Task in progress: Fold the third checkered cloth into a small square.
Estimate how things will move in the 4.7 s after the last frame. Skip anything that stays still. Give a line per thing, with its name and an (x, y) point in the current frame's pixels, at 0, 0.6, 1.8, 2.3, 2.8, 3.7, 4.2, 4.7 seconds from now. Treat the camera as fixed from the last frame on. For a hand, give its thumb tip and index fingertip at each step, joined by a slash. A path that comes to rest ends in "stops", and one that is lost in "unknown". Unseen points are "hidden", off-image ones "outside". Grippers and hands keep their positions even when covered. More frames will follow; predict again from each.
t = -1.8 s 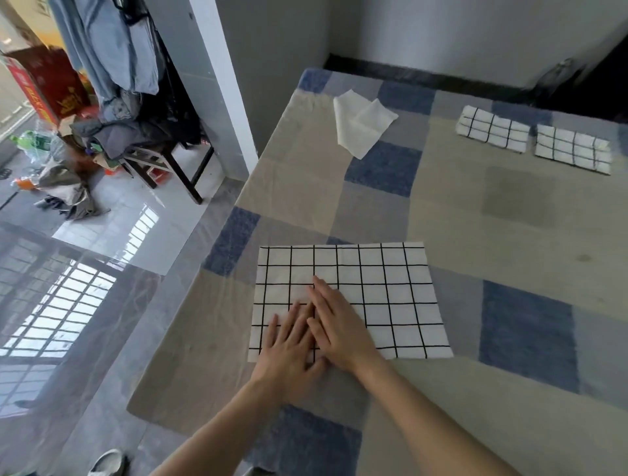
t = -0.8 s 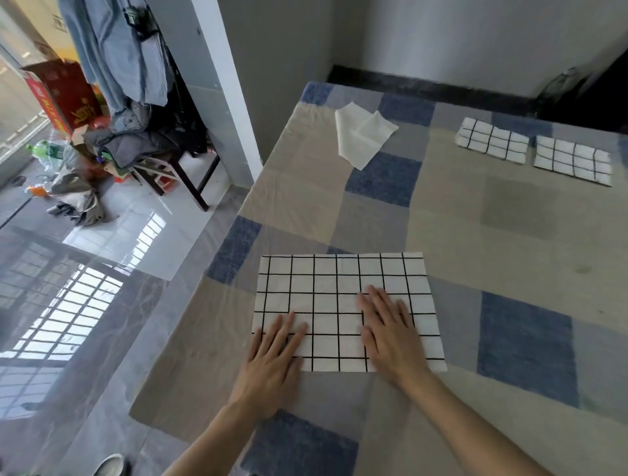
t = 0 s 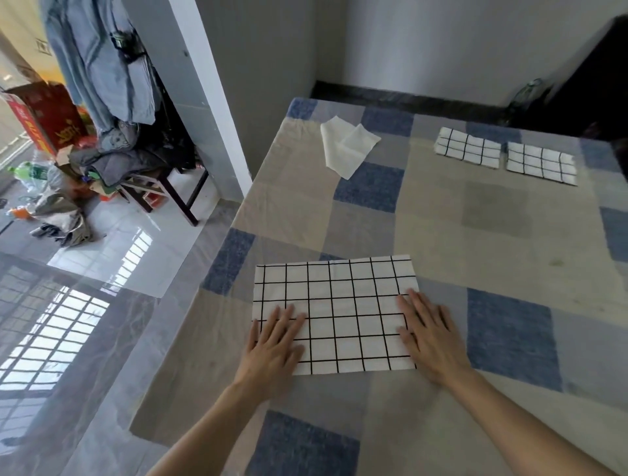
white checkered cloth: (335, 313) (337, 315) (390, 356) (496, 417) (504, 371) (444, 355) (442, 354) (436, 352)
left hand: (303, 344)/(304, 312) (314, 371)/(296, 310) (341, 306)/(341, 301) (420, 330)/(418, 341) (425, 293)/(424, 285) (377, 378)/(382, 371) (434, 378)/(438, 359) (445, 374)/(436, 333)
right hand: (404, 327)/(404, 298) (351, 382)/(350, 384) (445, 359)/(438, 342) (566, 391)/(529, 381) (573, 336)/(573, 348) (501, 391)/(515, 411) (496, 383)/(512, 398) (496, 382)/(510, 392)

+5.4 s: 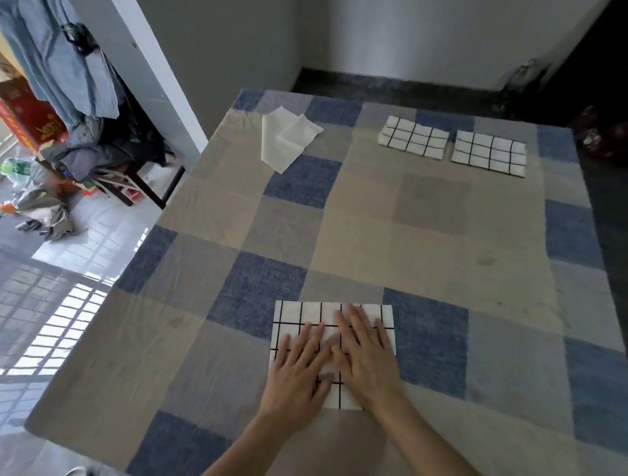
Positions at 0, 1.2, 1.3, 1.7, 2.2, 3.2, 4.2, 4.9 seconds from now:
white checkered cloth: (334, 351) (335, 353) (335, 353) (334, 353) (334, 352) (332, 357) (342, 384) (343, 378)
left hand: (328, 374)/(330, 335) (325, 358)/(325, 324) (324, 359)/(326, 325) (326, 395)/(324, 336) (331, 407)/(323, 333) (328, 411)/(328, 379) (335, 362)/(322, 307) (322, 353)/(324, 340)
right hand: (337, 342)/(342, 311) (328, 354)/(337, 323) (343, 355)/(352, 325) (379, 355)/(387, 323) (339, 392)/(344, 354) (374, 377)/(391, 374) (392, 368)/(388, 373) (381, 382)/(377, 379)

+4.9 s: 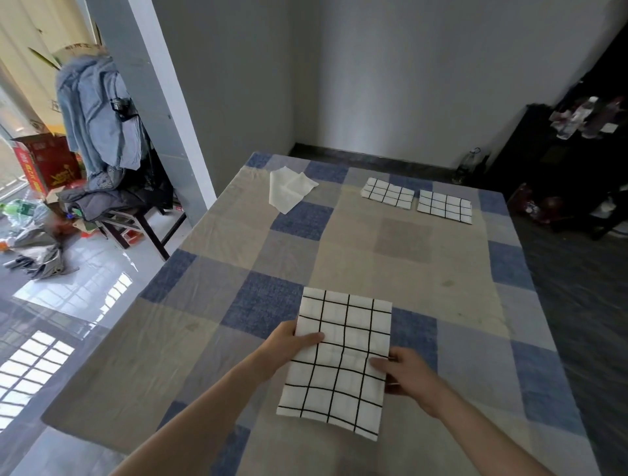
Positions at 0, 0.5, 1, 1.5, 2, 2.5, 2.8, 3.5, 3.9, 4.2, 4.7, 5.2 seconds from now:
white checkered cloth: (339, 358) (332, 382) (335, 383) (332, 382) (333, 382) (339, 358) (339, 351) (337, 346) (337, 344) (336, 348) (334, 344) (337, 349)
left hand: (323, 335)/(324, 329) (297, 365)/(305, 332) (314, 412)/(316, 380) (324, 389)/(325, 362) (315, 388)/(323, 366) (281, 353)/(296, 352) (289, 352)/(289, 340) (324, 412)/(329, 371) (335, 402)/(345, 366) (328, 402)/(338, 366) (251, 398)/(254, 376) outside
right hand: (369, 360)/(367, 360) (383, 380)/(392, 379) (365, 392)/(365, 366) (372, 435)/(360, 397) (372, 441)/(372, 427) (376, 386)/(374, 385) (376, 360)/(381, 358) (355, 394)/(356, 367) (354, 381)/(343, 345) (370, 366)/(369, 348) (334, 367)/(337, 331) (55, 427)/(58, 380)

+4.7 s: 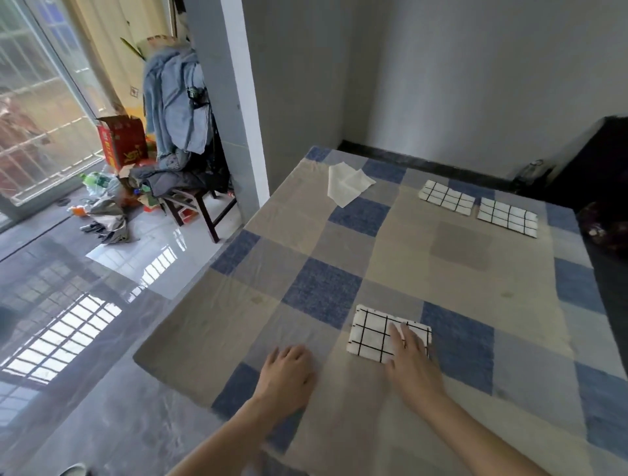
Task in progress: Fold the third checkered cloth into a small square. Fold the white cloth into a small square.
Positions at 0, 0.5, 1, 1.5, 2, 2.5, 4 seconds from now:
left hand: (313, 371)/(314, 352) (86, 386)/(94, 373) outside (7, 224)/(15, 215) (92, 173)/(100, 170) (140, 140)/(149, 142) (308, 176)/(319, 177)
right hand: (391, 356)/(395, 323) (162, 362)/(164, 325) outside/(11, 338) (39, 216)/(56, 207) (107, 170)/(118, 169) (163, 135)/(174, 134) (299, 182)/(308, 187)

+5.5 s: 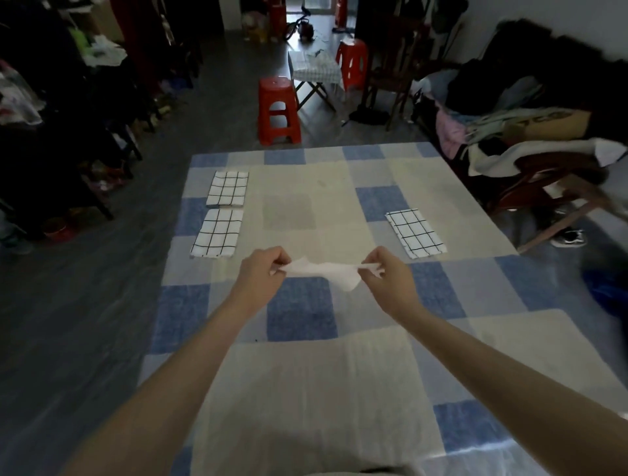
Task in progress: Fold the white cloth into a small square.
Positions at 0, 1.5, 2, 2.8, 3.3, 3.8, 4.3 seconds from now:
plain white cloth: (330, 272) (339, 351) (344, 359) (351, 370) (337, 372) (347, 370) (328, 374)
left hand: (278, 274)/(287, 270) (308, 324)/(298, 302) (306, 349)/(313, 343) (321, 381)/(328, 371) (320, 390)/(312, 351) (330, 391)/(315, 343) (291, 387)/(294, 367)
right hand: (362, 271)/(367, 269) (356, 315)/(353, 299) (383, 333)/(377, 326) (404, 392)/(384, 370) (355, 379)/(355, 348) (365, 357)/(373, 341) (343, 343)/(356, 351)

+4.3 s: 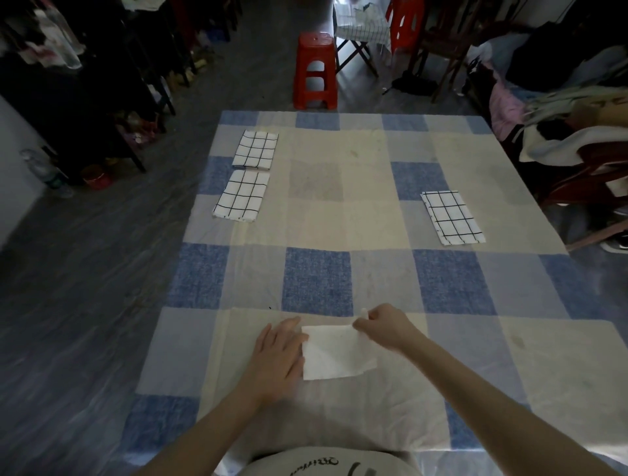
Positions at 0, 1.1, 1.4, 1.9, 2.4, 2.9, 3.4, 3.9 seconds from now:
plain white cloth: (339, 351) (322, 357) (328, 350) (328, 356) (328, 351) (327, 348) (345, 275) (340, 238)
left hand: (300, 358)/(305, 339) (313, 356)/(322, 323) (325, 373)/(320, 326) (319, 361)/(321, 328) (326, 366)/(326, 326) (324, 354)/(324, 326) (298, 273)/(293, 248) (290, 264)/(294, 228)
right hand: (358, 324)/(371, 334) (335, 350)/(321, 356) (359, 332)/(347, 333) (337, 337)/(326, 339) (344, 340)/(354, 333) (341, 343)/(343, 345) (356, 272)/(356, 276) (348, 238)/(355, 239)

